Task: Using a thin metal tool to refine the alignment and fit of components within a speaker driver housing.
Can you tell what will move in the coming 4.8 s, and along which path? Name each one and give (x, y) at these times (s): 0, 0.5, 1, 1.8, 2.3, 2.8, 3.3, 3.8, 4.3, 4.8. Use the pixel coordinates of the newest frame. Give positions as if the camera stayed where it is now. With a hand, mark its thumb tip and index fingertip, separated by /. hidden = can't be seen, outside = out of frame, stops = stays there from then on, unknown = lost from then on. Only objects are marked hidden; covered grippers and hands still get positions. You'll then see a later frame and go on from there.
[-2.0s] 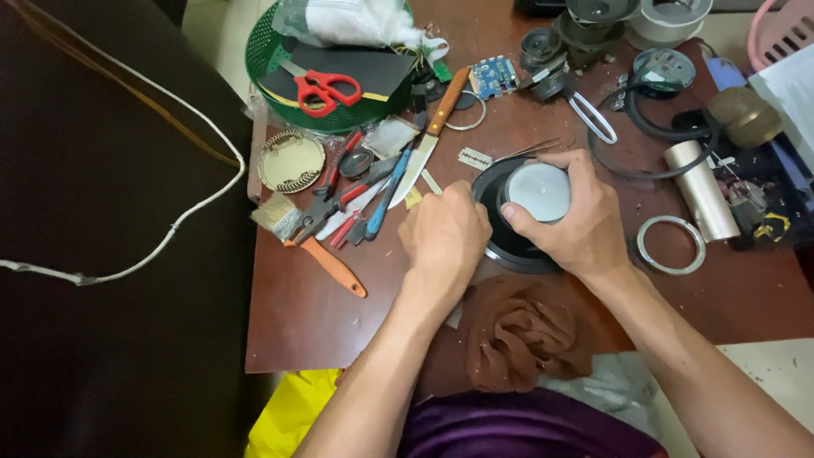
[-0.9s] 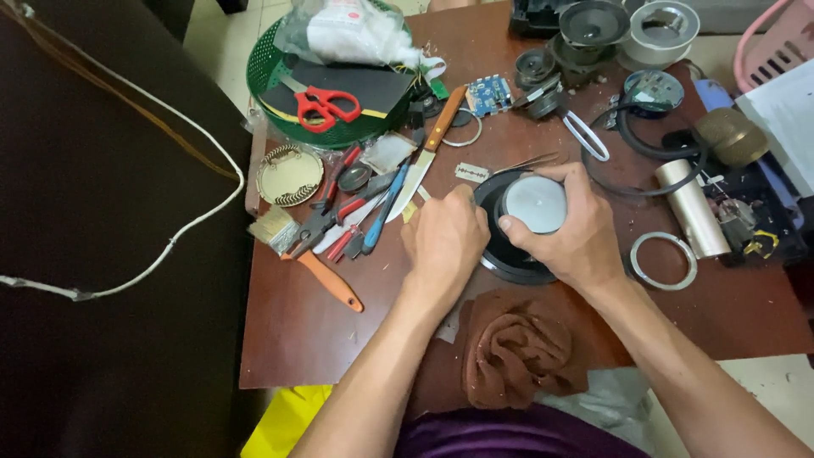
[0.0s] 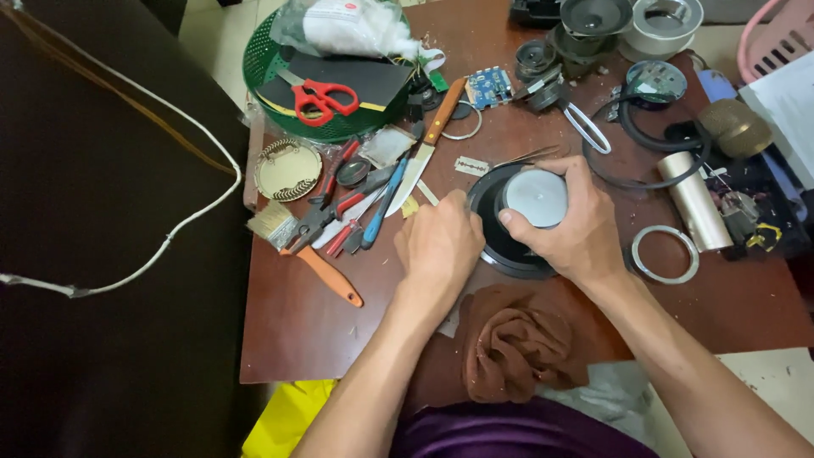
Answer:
left hand: (469, 217)/(463, 221) (468, 220)/(464, 225) (467, 217)/(465, 224) (465, 221)/(462, 228) (465, 222)/(461, 231) (466, 212)/(464, 221) (468, 210)/(464, 220) (472, 201)/(469, 207) (473, 198)/(470, 205) (465, 203)/(466, 207)

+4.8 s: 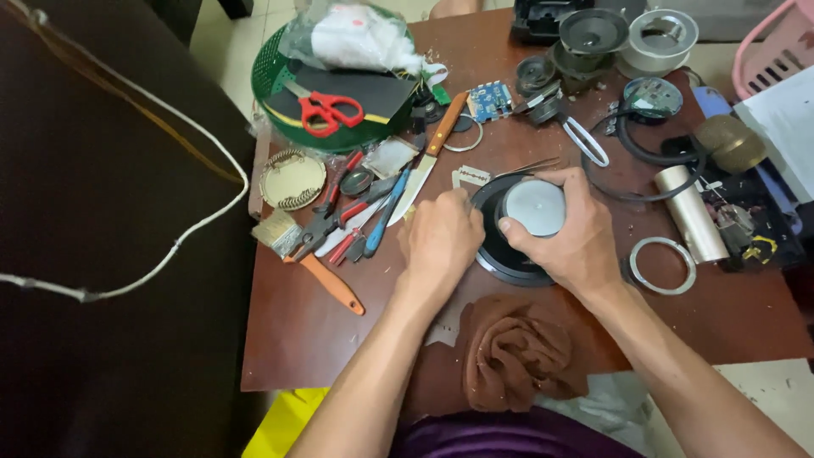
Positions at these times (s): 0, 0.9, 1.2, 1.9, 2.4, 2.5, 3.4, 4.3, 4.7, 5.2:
left hand: (467, 214)/(467, 218) (468, 218)/(467, 217) (474, 207)/(471, 213) (465, 220)/(463, 235) (466, 222)/(461, 239) (465, 225)/(461, 243) (472, 228)/(459, 233) stops

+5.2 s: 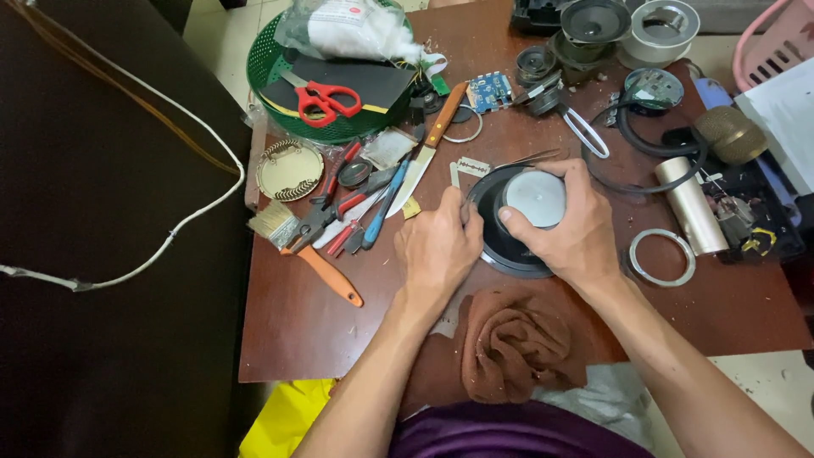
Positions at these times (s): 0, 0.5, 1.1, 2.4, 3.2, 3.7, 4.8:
black speaker driver with silver magnet: (524, 215) (524, 215) (524, 214) (524, 215) (526, 215) (526, 216) (545, 204)
blue and grey toothbrush: (385, 202) (385, 202) (385, 202) (385, 202) (385, 202) (385, 202) (397, 182)
left hand: (472, 212)/(455, 222) (473, 212)/(456, 221) (471, 212)/(456, 221) (463, 213)/(458, 226) (470, 202)/(463, 212) (466, 201)/(461, 213) (390, 219)/(383, 205)
right hand: (503, 212)/(542, 164) (504, 212)/(543, 164) (503, 212)/(543, 164) (500, 216)/(547, 169) (500, 213)/(545, 167) (499, 213)/(544, 168) (519, 196)/(580, 159)

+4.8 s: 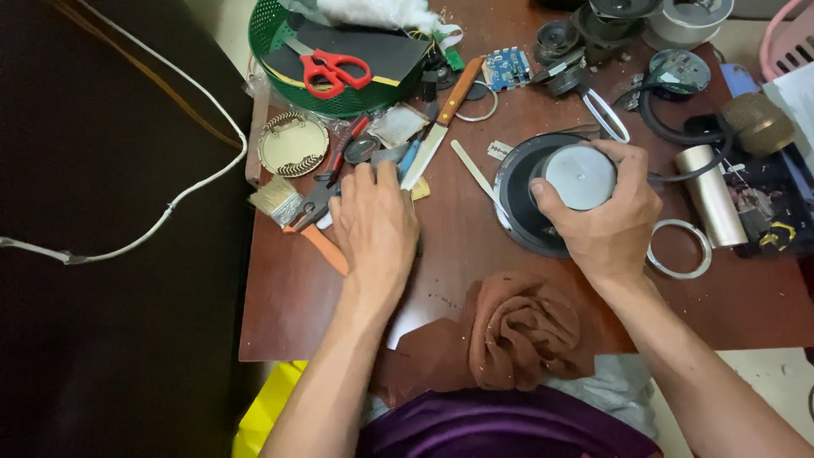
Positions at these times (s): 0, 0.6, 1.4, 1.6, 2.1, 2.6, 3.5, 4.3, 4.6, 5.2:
black speaker driver with silver magnet: (563, 188) (567, 184) (568, 184) (569, 183) (570, 183) (583, 176) (572, 181) (553, 195) stops
blue and grey toothbrush: (407, 160) (490, 177) (492, 195) (496, 199) (490, 215) (501, 205) (462, 202) (430, 176) (450, 180) (465, 163)
left hand: (399, 199)/(391, 184) (479, 210)/(478, 194) (474, 229)/(481, 218) (481, 235)/(484, 219) (472, 250)/(471, 247) (483, 241)/(478, 237) (447, 217)/(456, 221) (429, 218)/(420, 199) (452, 212)/(466, 202) (464, 211)/(482, 205)
right hand: (537, 179)/(605, 142) (539, 177)/(611, 140) (535, 181)/(608, 149) (535, 179)/(608, 150) (536, 177)/(610, 150) (540, 170)/(627, 138) (541, 172)/(615, 142) (530, 190)/(585, 149) stops

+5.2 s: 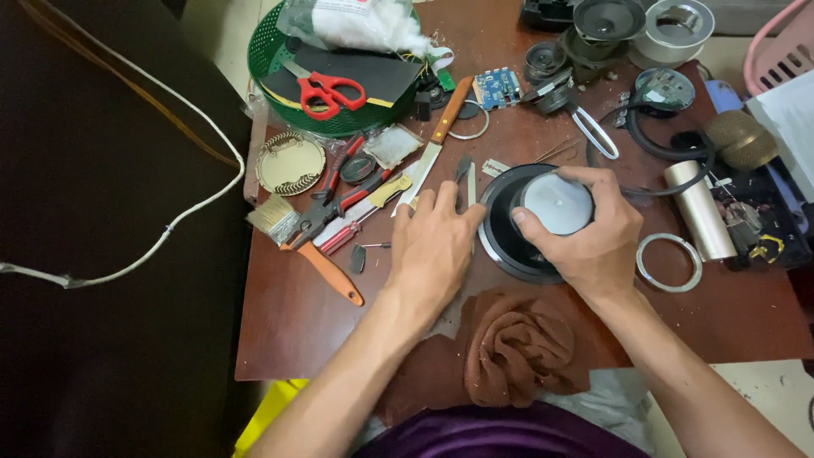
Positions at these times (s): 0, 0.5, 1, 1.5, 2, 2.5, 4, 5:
black speaker driver with silver magnet: (542, 216) (543, 217) (546, 217) (545, 219) (541, 222) (546, 217) (558, 210) (545, 211)
blue and grey toothbrush: (458, 181) (468, 181) (479, 163) (470, 159) (462, 152) (439, 172) (400, 164) (402, 168)
flat metal tweezers: (472, 188) (472, 188) (472, 188) (495, 172) (480, 189) (464, 207) (439, 189) (480, 210)
left hand: (458, 228)/(475, 221) (471, 225)/(484, 213) (479, 209)/(508, 186) (491, 189)/(489, 177) (486, 180)/(490, 175) (448, 209)/(460, 197) (416, 206)/(410, 203) (414, 217)/(410, 189)
right hand: (520, 207)/(568, 169) (518, 208)/(568, 174) (521, 212)/(570, 175) (517, 215)/(566, 178) (514, 219)/(563, 180) (525, 204)/(573, 172) (535, 196)/(587, 169) (511, 212)/(521, 205)

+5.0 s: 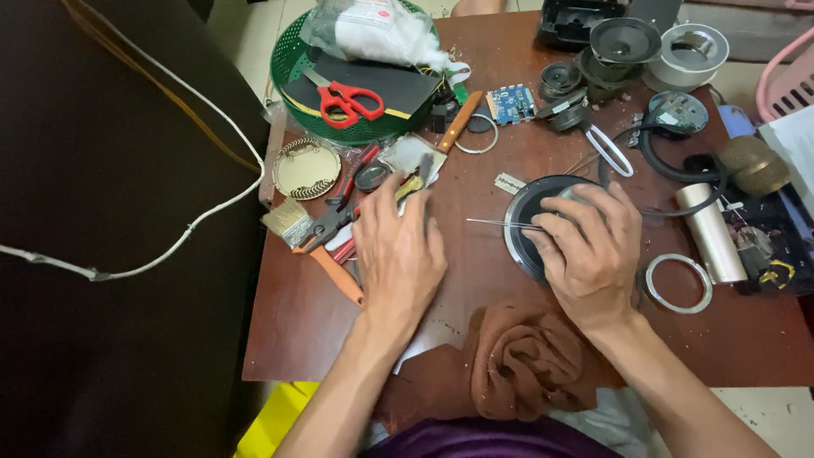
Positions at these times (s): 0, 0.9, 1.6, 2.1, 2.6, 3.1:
blue and grey toothbrush: (422, 178) (453, 232) stops
flat metal tweezers: (501, 223) (488, 235) (499, 268) (499, 263) (505, 267) (505, 261)
left hand: (429, 227)/(426, 199) (504, 235)/(504, 229) (494, 250)/(493, 260) (498, 247)/(493, 258) (491, 245)/(495, 261) (487, 259)/(495, 259)
right hand: (525, 226)/(536, 219) (570, 196)/(594, 178) (563, 199)/(569, 189) (565, 197)/(572, 190) (562, 198)/(569, 191) (568, 204)/(571, 190)

